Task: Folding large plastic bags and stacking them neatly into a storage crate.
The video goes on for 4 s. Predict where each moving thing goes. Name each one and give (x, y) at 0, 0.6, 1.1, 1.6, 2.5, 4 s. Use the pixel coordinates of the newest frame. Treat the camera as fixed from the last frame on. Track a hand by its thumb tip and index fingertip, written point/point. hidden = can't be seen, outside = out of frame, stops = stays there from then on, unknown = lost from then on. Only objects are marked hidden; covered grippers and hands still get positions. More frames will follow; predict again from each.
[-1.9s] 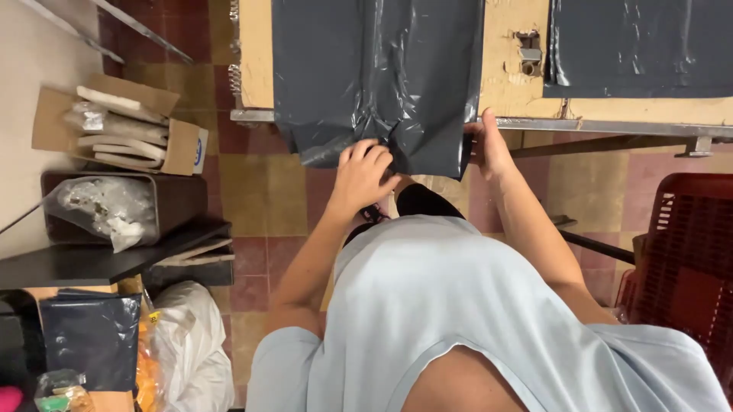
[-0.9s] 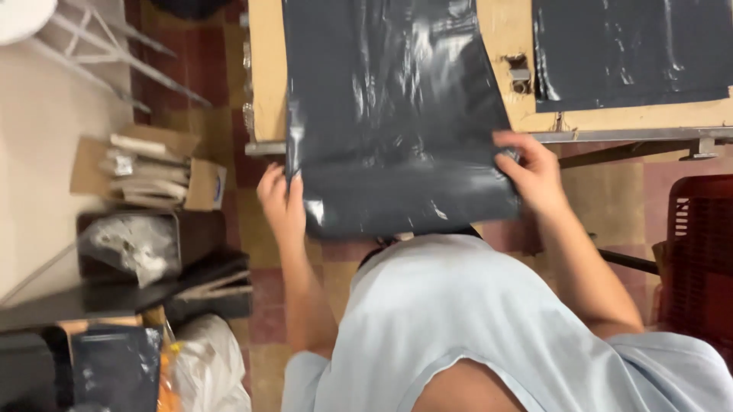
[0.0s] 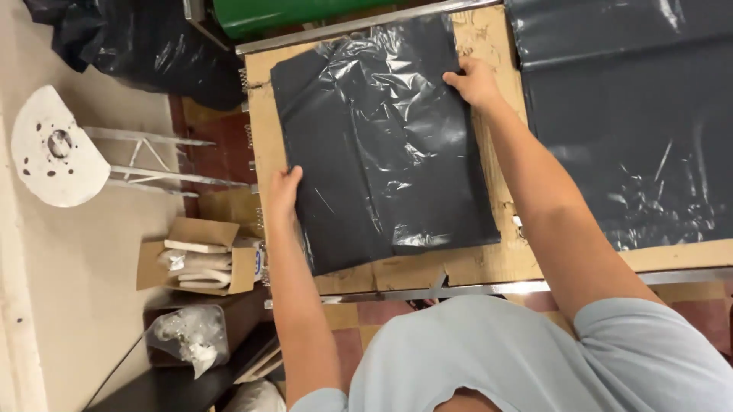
dark grey plastic bag: (384, 143) (379, 157) (386, 171) (383, 161) (386, 149) (394, 208)
left hand: (300, 169)/(301, 169) (321, 251)/(301, 256) (314, 261)/(310, 263) (295, 102)/(306, 95) (369, 150)/(366, 146) (349, 221)/(313, 199)
right hand: (446, 74)/(460, 80) (458, 236)/(484, 219) (477, 247)/(496, 219) (378, 121)/(375, 86) (426, 78)/(426, 38) (434, 181)/(460, 147)

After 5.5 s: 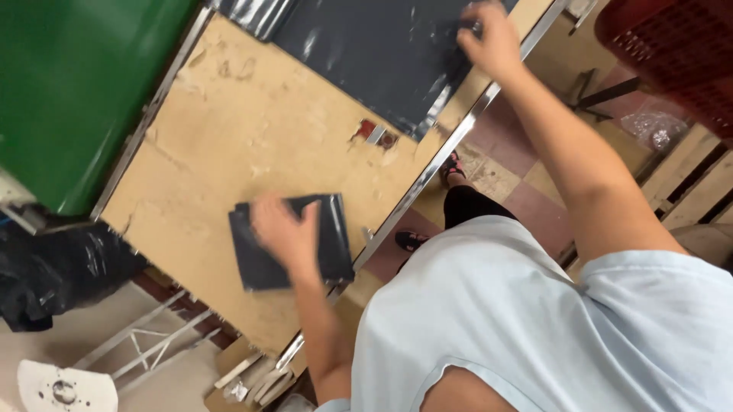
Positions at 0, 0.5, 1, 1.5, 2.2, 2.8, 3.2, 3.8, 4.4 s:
dark grey plastic bag: (372, 51) (357, 47) (411, 75) (413, 81) (365, 87) (394, 85) (394, 89) (389, 77) (392, 82)
left hand: (311, 203)/(272, 194) (375, 110)/(394, 78) (479, 152)/(480, 136) (369, 118)/(340, 109) (264, 40)/(245, 39) (268, 54)/(320, 20) (301, 127)/(305, 119) (373, 147)/(362, 128) (379, 166)/(388, 154)
right hand: (463, 33)/(464, 14) outside outside outside outside outside outside (497, 9)/outside (528, 25)/(505, 26)

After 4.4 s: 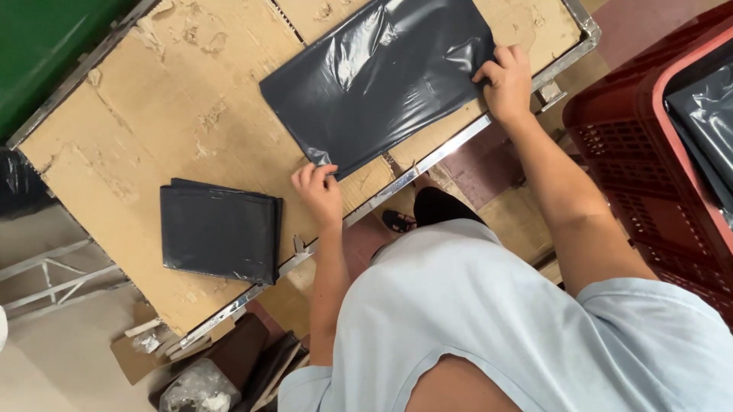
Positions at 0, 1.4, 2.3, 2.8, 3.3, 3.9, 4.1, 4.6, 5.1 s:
dark grey plastic bag: (220, 231) (220, 231) (220, 231) (220, 231) (220, 231) (220, 231) (223, 220) (321, 282) outside
dark grey plastic bag: (378, 80) (371, 83) (398, 90) (429, 65) (437, 79) (243, 201) (249, 197) (319, 225) outside
left hand: (323, 176)/(334, 168) (322, 143)/(334, 147) (412, 168)/(395, 167) (365, 55)/(349, 69) (348, 129)/(351, 125) (187, 209)/(162, 209) (199, 202)/(171, 196) (293, 275)/(266, 234) outside
right hand: (501, 84)/(479, 78) (453, 58)/(455, 66) (411, 163)/(401, 153) (477, 98)/(471, 99) (425, 67)/(423, 55) (255, 229)/(258, 219) (253, 234)/(260, 216) (357, 243)/(347, 218) outside

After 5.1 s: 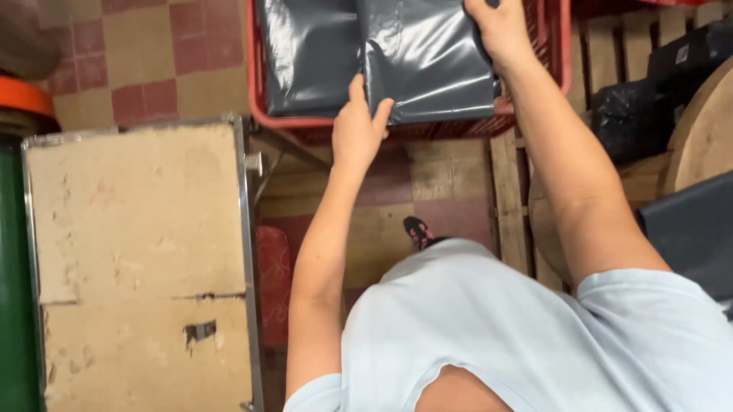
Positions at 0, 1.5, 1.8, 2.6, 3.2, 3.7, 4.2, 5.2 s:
dark grey plastic bag: (427, 57) (439, 41) (439, 41) hidden hidden hidden hidden hidden
dark grey plastic bag: hidden (92, 258) (92, 258) (26, 253) outside (186, 272) (212, 292) (104, 266)
left hand: (384, 102)/(357, 77) (342, 233)/(328, 211) (251, 344)/(240, 341) (112, 319)/(115, 318) (142, 247)/(143, 244) (194, 372)/(214, 339) (238, 364)/(224, 370) (47, 346)/(55, 347)

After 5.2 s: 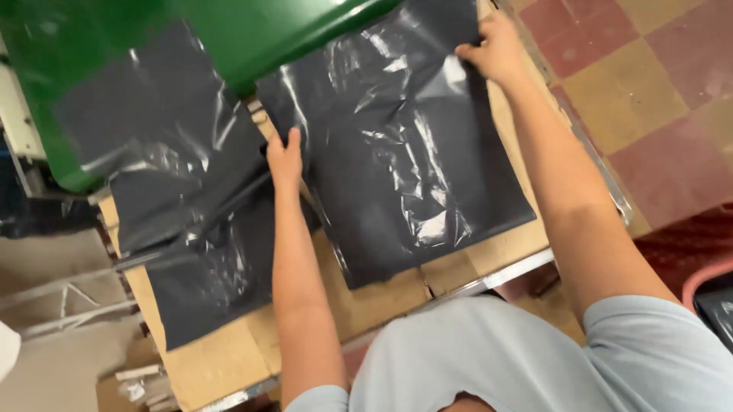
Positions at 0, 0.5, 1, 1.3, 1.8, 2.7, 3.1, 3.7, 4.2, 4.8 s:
dark grey plastic bag: (395, 143) (402, 145) (400, 179) (409, 182) (409, 189) (439, 198) (477, 179) (488, 168) stops
dark grey plastic bag: (178, 195) (178, 195) (178, 195) (178, 195) (178, 195) (178, 195) (178, 195) (178, 195) (242, 203) (237, 223)
left hand: (296, 131)/(291, 130) (314, 128)/(293, 117) (341, 167)/(357, 154) (312, 167)/(331, 165) (358, 192)/(331, 177) (430, 264)/(422, 267) (415, 185)/(404, 190) (257, 254)/(239, 253) (172, 285)/(146, 299) (265, 355)/(271, 354)
right hand: (458, 50)/(478, 43) (429, 51)/(434, 10) (480, 134)/(474, 134) (494, 184)/(490, 186) (451, 218)/(453, 170) (436, 278)/(425, 261) (501, 221)/(496, 217) (305, 183)/(299, 159) (236, 166)/(244, 158) (218, 222)/(235, 217)

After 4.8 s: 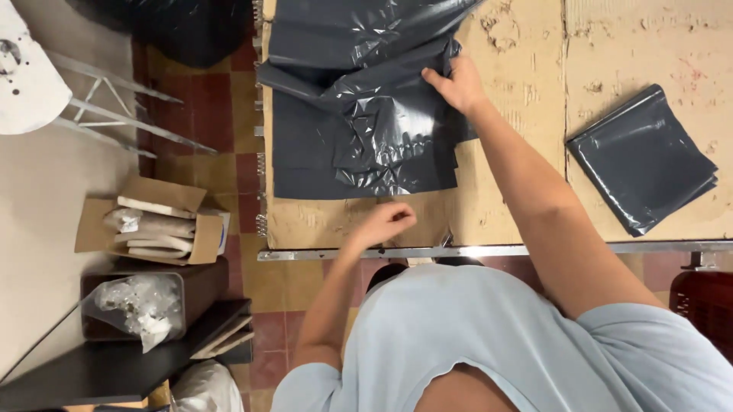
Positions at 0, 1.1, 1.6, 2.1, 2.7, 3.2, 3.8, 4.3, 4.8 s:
dark grey plastic bag: (364, 97) (364, 142) (409, 256) (423, 272) (450, 322) (463, 337) (413, 276) (388, 241) (456, 373)
left hand: (412, 220)/(414, 222) (336, 195)/(353, 190) (277, 283)/(300, 268) (449, 303)/(428, 286) (450, 301)/(446, 282) (442, 317)/(444, 306) (462, 316)/(457, 295) (323, 252)/(303, 239) (295, 332)/(301, 292)
right hand: (424, 69)/(435, 74) (443, 163)/(454, 155) (476, 268)/(474, 258) (468, 277)/(472, 273) (469, 290)/(469, 278) (450, 296)/(457, 283) (456, 274)/(447, 264) (443, 257)/(451, 244) (590, 314)/(557, 285)

